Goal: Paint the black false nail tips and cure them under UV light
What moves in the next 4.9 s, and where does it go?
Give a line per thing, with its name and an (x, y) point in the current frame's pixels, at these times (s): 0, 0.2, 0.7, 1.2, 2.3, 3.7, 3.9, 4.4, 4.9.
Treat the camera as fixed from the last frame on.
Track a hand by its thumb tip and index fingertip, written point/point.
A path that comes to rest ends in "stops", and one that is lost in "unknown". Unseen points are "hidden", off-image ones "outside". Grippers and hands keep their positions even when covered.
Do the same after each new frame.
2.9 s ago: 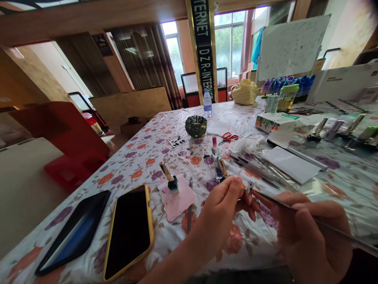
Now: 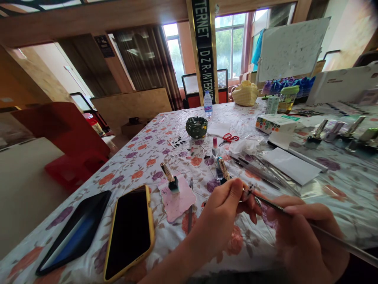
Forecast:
right hand: (290, 214)/(292, 216) (293, 216)/(294, 216) (291, 214)/(294, 215) (300, 213)/(300, 218) (297, 214)/(294, 214) (300, 215)/(297, 215) (297, 215)/(295, 216) (299, 216)/(296, 218) (301, 215)/(299, 217)

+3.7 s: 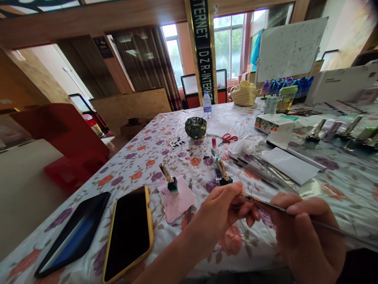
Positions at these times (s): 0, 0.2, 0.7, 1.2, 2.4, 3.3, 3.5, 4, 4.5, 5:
thin silver nail art brush: (304, 218) (305, 219) (304, 219) (306, 219) (315, 224) (312, 225) (312, 225) (312, 226) (314, 225) (323, 214)
black-patterned false nail tip on holder: (245, 196) (245, 196) (245, 197) (245, 196) (248, 188) (250, 192) stops
left hand: (243, 181)/(247, 203) (243, 181)/(247, 203) (243, 184)/(248, 206) (244, 185)/(248, 207) (245, 184)/(253, 202) (248, 185)/(256, 198) (248, 186)/(255, 199) (247, 185)/(256, 199) (248, 186)/(256, 201) (248, 189)/(249, 203)
right hand: (298, 215)/(295, 215) (295, 215)/(293, 216) (297, 216)/(294, 218) (299, 215)/(297, 218) (315, 221)/(301, 215) (293, 218)/(288, 213) (292, 218)/(287, 214) (294, 216)/(290, 214) (299, 217)/(292, 216) (309, 208)/(301, 205)

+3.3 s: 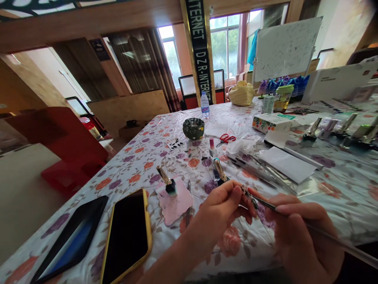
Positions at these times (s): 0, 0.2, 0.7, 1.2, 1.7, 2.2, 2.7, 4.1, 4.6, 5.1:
thin silver nail art brush: (307, 225) (307, 224) (307, 225) (309, 224) (318, 213) (320, 208) (322, 219) (324, 222) (324, 224) (332, 219)
black-patterned false nail tip on holder: (246, 192) (246, 192) (246, 192) (246, 192) (243, 192) (245, 193) (246, 194) (247, 197) (247, 196) (253, 198)
left hand: (244, 185)/(252, 199) (244, 187)/(251, 199) (243, 186)/(253, 199) (244, 187)/(252, 201) (245, 190)/(245, 204) (248, 196)/(248, 207) (251, 194)/(253, 208) (257, 198)/(255, 210) (256, 199)/(257, 211) (262, 205)/(256, 218)
right hand: (288, 218)/(283, 213) (288, 218)/(283, 214) (290, 216)/(285, 214) (295, 216)/(288, 216) (304, 208)/(296, 205) (302, 205)/(287, 208) (297, 214)/(290, 214) (296, 213)/(288, 216) (298, 214)/(290, 217) (304, 214)/(304, 215)

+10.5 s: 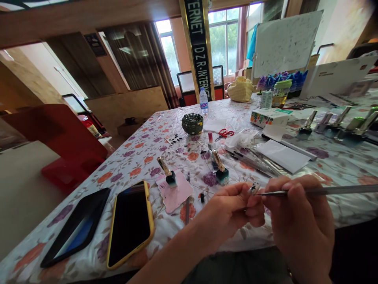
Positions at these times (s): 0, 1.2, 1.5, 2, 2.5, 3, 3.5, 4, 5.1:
thin silver nail art brush: (315, 191) (316, 194) (316, 194) (315, 192) (317, 192) (341, 211) (357, 255) (352, 251) (336, 240)
black-patterned false nail tip on holder: (253, 189) (253, 189) (253, 189) (252, 189) (252, 189) (256, 194) (251, 197) stops
left hand: (259, 197)/(246, 201) (259, 195)/(247, 203) (261, 196)/(247, 203) (258, 197)/(246, 203) (263, 199)/(245, 202) (269, 198)/(261, 206) (268, 201)/(263, 209) (265, 201)/(263, 211) (265, 202)/(260, 207)
right hand: (291, 186)/(289, 192) (291, 188)/(291, 194) (292, 189)/(293, 195) (291, 187)/(291, 193) (292, 187)/(291, 192) (333, 208)/(314, 203) (320, 245)/(325, 227) (319, 234)/(318, 229) (304, 224)/(302, 220)

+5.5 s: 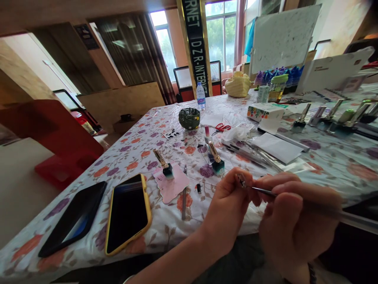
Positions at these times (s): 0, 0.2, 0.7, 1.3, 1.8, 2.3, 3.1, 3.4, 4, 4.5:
thin silver nail art brush: (313, 207) (312, 206) (316, 178) (309, 167) (313, 176) (308, 182) (309, 177) (308, 178) (304, 190) (301, 186)
black-patterned false nail tip on holder: (242, 182) (242, 181) (240, 176) (238, 168) (243, 173) (238, 175) stops
left hand: (256, 185)/(252, 190) (255, 184)/(250, 189) (242, 172)/(244, 184) (232, 165)/(242, 185) (236, 169)/(245, 185) (246, 175)/(246, 184) (251, 173)/(249, 184) (248, 171)/(250, 185) (240, 170)/(246, 186) (240, 172)/(246, 185)
right hand: (286, 196)/(283, 193) (288, 196)/(284, 193) (303, 174)/(285, 172) (288, 170)/(275, 173) (288, 176)/(276, 177) (278, 179)/(275, 179) (279, 176)/(274, 177) (281, 177)/(275, 179) (278, 184)/(271, 185) (276, 182)/(270, 184)

